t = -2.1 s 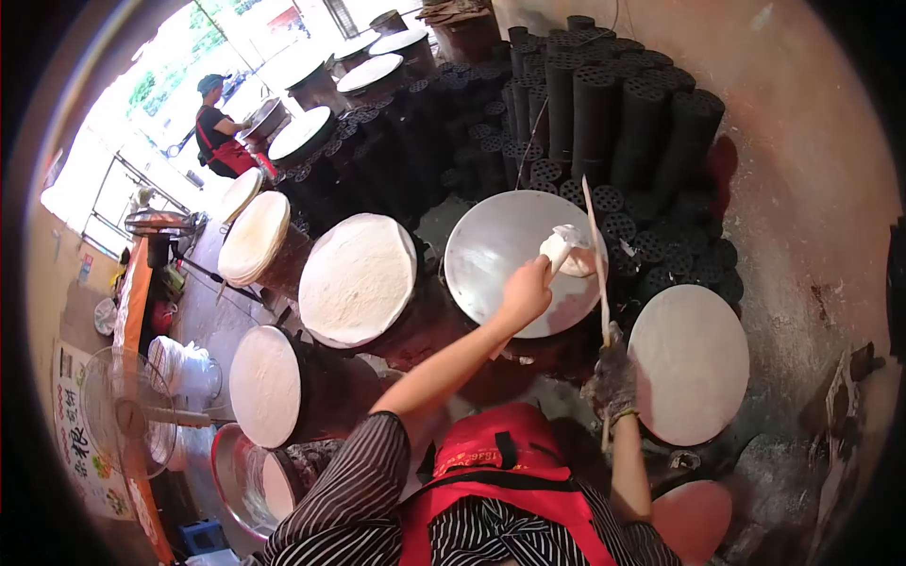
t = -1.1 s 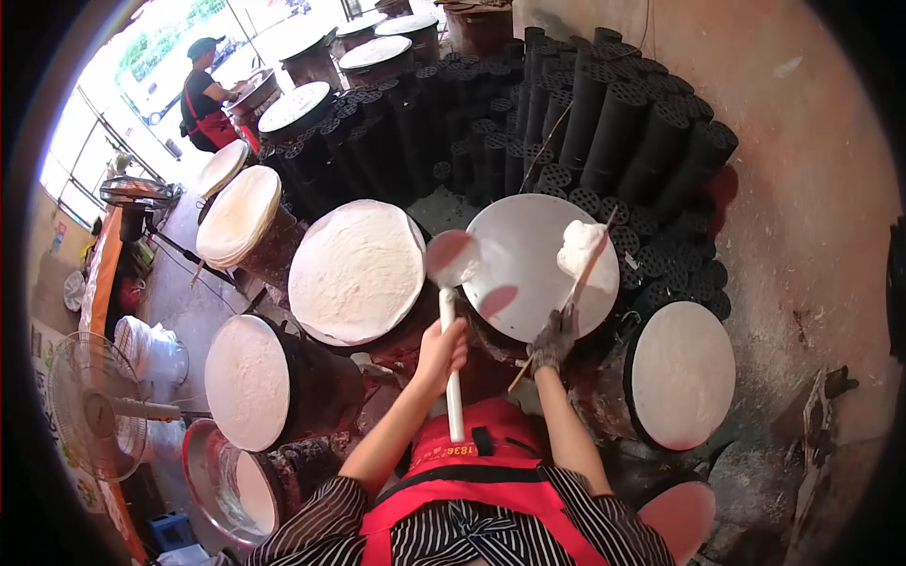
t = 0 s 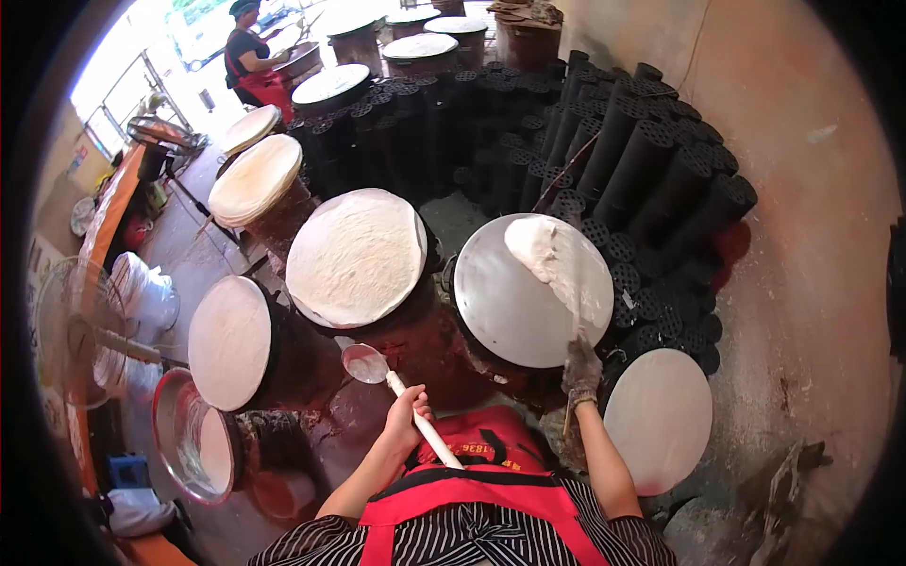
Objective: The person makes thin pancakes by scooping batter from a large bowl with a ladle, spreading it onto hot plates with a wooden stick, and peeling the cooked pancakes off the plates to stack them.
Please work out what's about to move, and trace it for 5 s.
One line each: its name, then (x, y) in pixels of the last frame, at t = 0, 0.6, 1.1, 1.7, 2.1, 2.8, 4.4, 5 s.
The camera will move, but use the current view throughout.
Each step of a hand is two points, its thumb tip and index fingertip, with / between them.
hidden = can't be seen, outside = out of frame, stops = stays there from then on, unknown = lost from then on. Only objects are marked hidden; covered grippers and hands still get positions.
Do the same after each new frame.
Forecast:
metal ladle with white handle: (395, 383) (425, 440) (423, 447) (431, 452) (392, 398) (295, 442) (434, 430) (451, 422)
long flat wooden stick: (579, 318) (603, 297) (584, 294) (557, 326) (532, 357) (442, 321) (560, 367) (586, 346)
left hand: (420, 385)/(419, 396) (453, 435)/(450, 422) (451, 438)/(445, 426) (460, 447)/(453, 434) (414, 415)/(421, 403) (313, 452)/(319, 442) (446, 440)/(446, 442) (457, 434)/(460, 435)
right hand: (571, 343)/(577, 330) (597, 332)/(593, 326) (596, 321)/(592, 312) (607, 371)/(600, 363) (562, 432)/(565, 418) (434, 330)/(434, 327) (562, 382)/(561, 374) (567, 377)/(571, 367)

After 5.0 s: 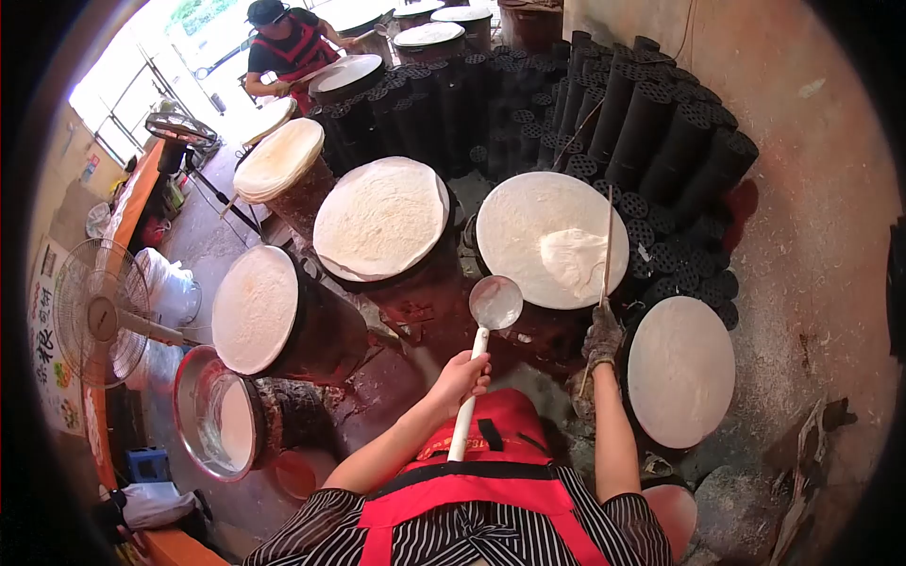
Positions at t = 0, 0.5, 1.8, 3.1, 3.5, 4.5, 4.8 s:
metal ladle with white handle: (480, 342) (522, 288) (257, 381) (186, 263) (257, 202) (346, 187) (310, 235)
long flat wooden stick: (606, 283) (571, 308) (311, 296) (317, 140) (293, 181) (416, 221) (402, 219)
thin round pancake: (381, 216) (381, 216) (369, 239) (282, 171) stops
left hand: (486, 354)/(489, 357) (529, 299)/(526, 300) (260, 385)/(265, 384) (189, 267)/(192, 267) (260, 213)/(259, 211) (338, 202)/(339, 199) (312, 247)/(310, 242)
right hand: (590, 313)/(593, 306) (564, 355)/(563, 349) (348, 279)/(353, 273) (310, 155)/(320, 158) (371, 191)/(353, 177) (416, 262)/(425, 247) (403, 245)/(406, 240)

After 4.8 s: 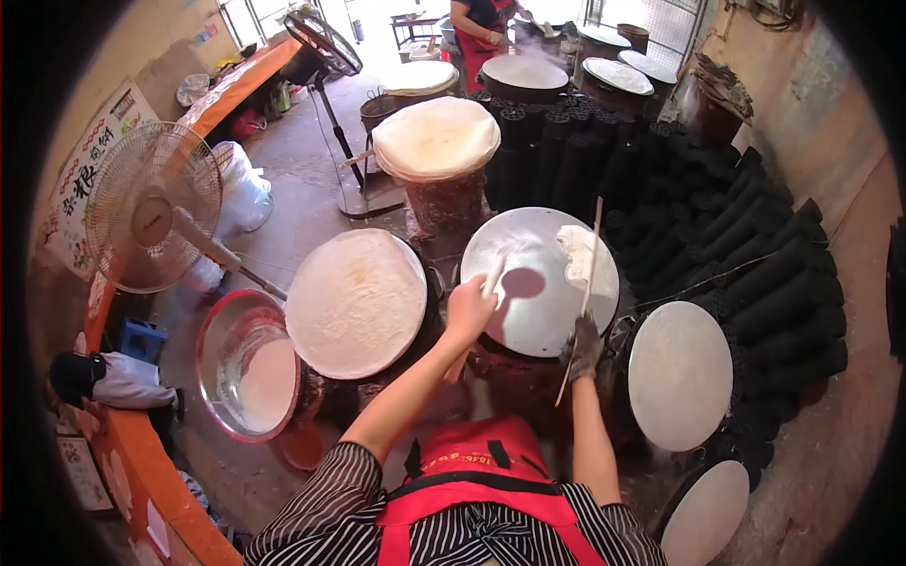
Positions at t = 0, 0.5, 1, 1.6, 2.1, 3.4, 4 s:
metal ladle with white handle: (494, 276) (430, 356) (414, 383) (463, 449) (476, 466) (330, 457) (344, 469)
long flat wooden stick: (586, 297) (552, 282) (545, 296) (560, 309) (576, 316) (446, 296) (509, 377)
left hand: (494, 293)/(490, 283) (444, 370)/(438, 382) (439, 388)/(437, 396) (482, 439)/(486, 444) (500, 454)/(498, 451) (348, 466)/(352, 456) (361, 477)/(367, 467)
right hand: (577, 327)/(579, 319) (546, 308)/(552, 299) (543, 326)/(548, 314) (584, 338)/(581, 323) (610, 329)/(601, 319) (450, 319)/(443, 319) (508, 383)/(497, 389)

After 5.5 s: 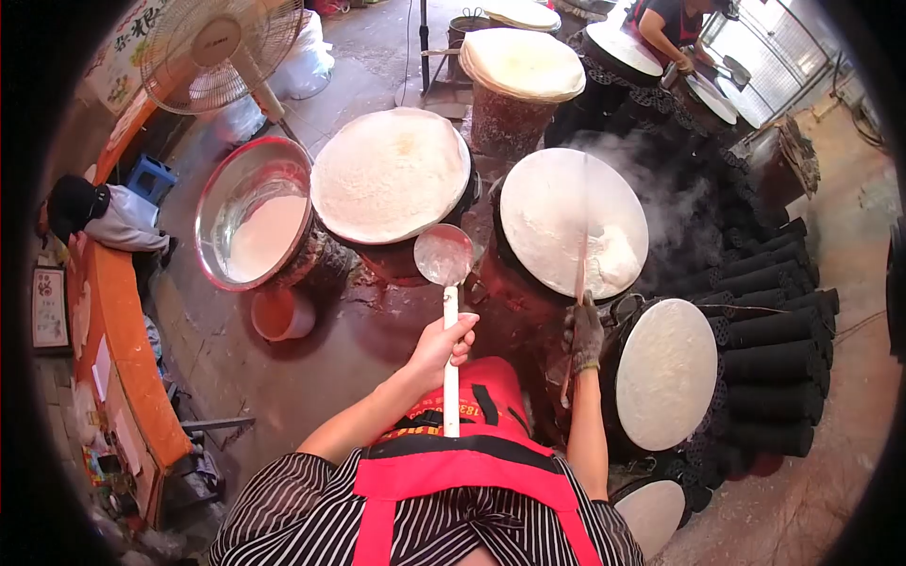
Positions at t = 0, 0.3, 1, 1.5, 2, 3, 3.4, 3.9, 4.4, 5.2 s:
metal ladle with white handle: (450, 307) (458, 296) (495, 263) (527, 243) (442, 337) (376, 425) (375, 428) (377, 420) (387, 415) (381, 408)
long flat wooden stick: (580, 276) (557, 269) (571, 292) (589, 304) (583, 300) (356, 443) (361, 448) (366, 439) (375, 432) (367, 425)
left hand: (471, 321)/(471, 323) (469, 316)/(467, 316) (505, 281)/(498, 281) (538, 249)/(536, 253) (457, 345)/(453, 352) (384, 435)/(387, 431) (382, 437)/(385, 434) (384, 430)/(388, 425) (392, 424)/(398, 419) (386, 417)/(391, 412)
right hand: (589, 303)/(577, 312) (562, 307)/(565, 297) (569, 344)/(568, 333) (582, 332)/(575, 325) (580, 337)/(588, 322) (524, 322)/(519, 313) (535, 319)/(529, 310) (554, 391)/(556, 387) (565, 411)/(567, 411) (570, 420)/(569, 412)

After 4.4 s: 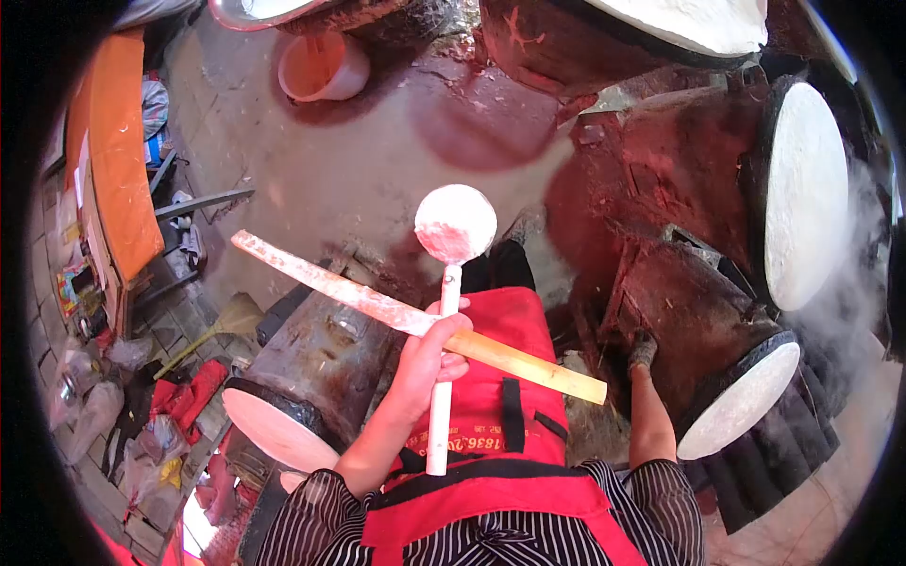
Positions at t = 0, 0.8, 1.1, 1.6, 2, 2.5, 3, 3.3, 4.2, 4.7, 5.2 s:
metal ladle with white handle: (450, 291) (445, 277) (434, 272) (268, 282) (196, 104) hidden hidden hidden hidden hidden hidden
long flat wooden stick: (413, 321) (402, 306) (389, 307) (197, 99) outside hidden hidden hidden (806, 38) hidden hidden
thin round pancake: (687, 20) (687, 20) (687, 20) (687, 20) outside hidden hidden hidden hidden hidden hidden
left hand: (456, 319)/(467, 304) (452, 305)/(462, 290) (444, 310)/(454, 292) (277, 289)/(298, 310) (211, 113)/(214, 122) unknown
right hand: (633, 331)/(633, 331) (629, 341)/(632, 330) (625, 317)/(623, 313) (442, 219)/(427, 118) outside unknown

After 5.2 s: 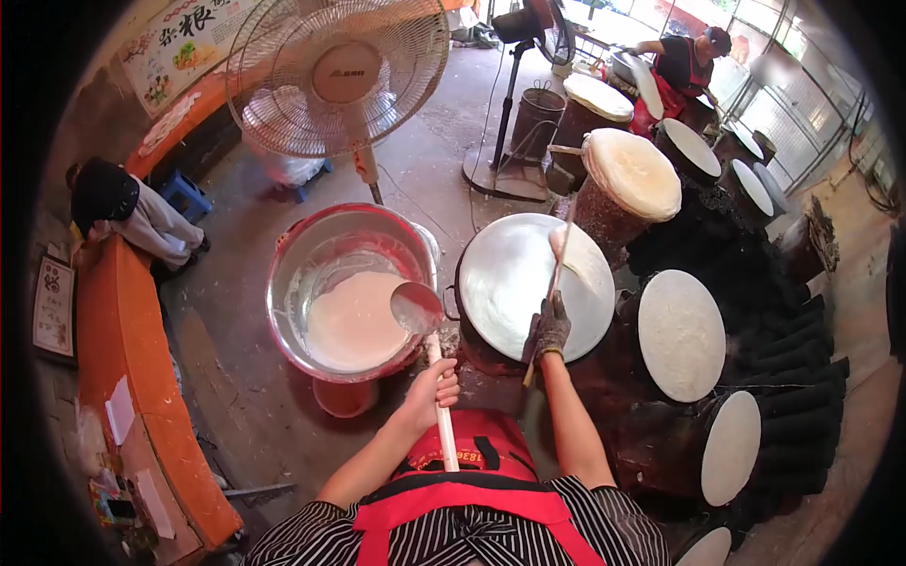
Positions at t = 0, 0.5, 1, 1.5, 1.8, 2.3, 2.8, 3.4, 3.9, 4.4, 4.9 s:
metal ladle with white handle: (433, 351) (407, 390) (466, 443) (496, 484) (506, 488) (513, 501) (462, 438) (326, 484) (331, 478) (330, 500) (343, 496)
long flat wooden stick: (552, 287) (547, 305) (565, 310) (587, 323) (621, 312) (586, 323) (563, 349) (445, 294) (491, 392) (460, 366) (495, 394)
left hand: (453, 361)/(445, 372) (427, 389)/(424, 397) (481, 435)/(486, 442) (514, 469)/(515, 465) (523, 473)/(521, 468) (531, 487)/(530, 482) (484, 440)/(489, 438) (345, 487)/(349, 484) (347, 484)/(352, 482) (347, 503)/(353, 500) (357, 498)/(364, 495)
right hand: (550, 306)/(557, 297) (546, 326)/(551, 315) (575, 336)/(575, 323) (613, 344)/(606, 330) (630, 332)/(621, 320) (613, 335)/(601, 324) (613, 399)/(607, 384) (429, 319)/(428, 321) (482, 408)/(474, 414) (464, 360)/(455, 368) (492, 414)/(483, 417)

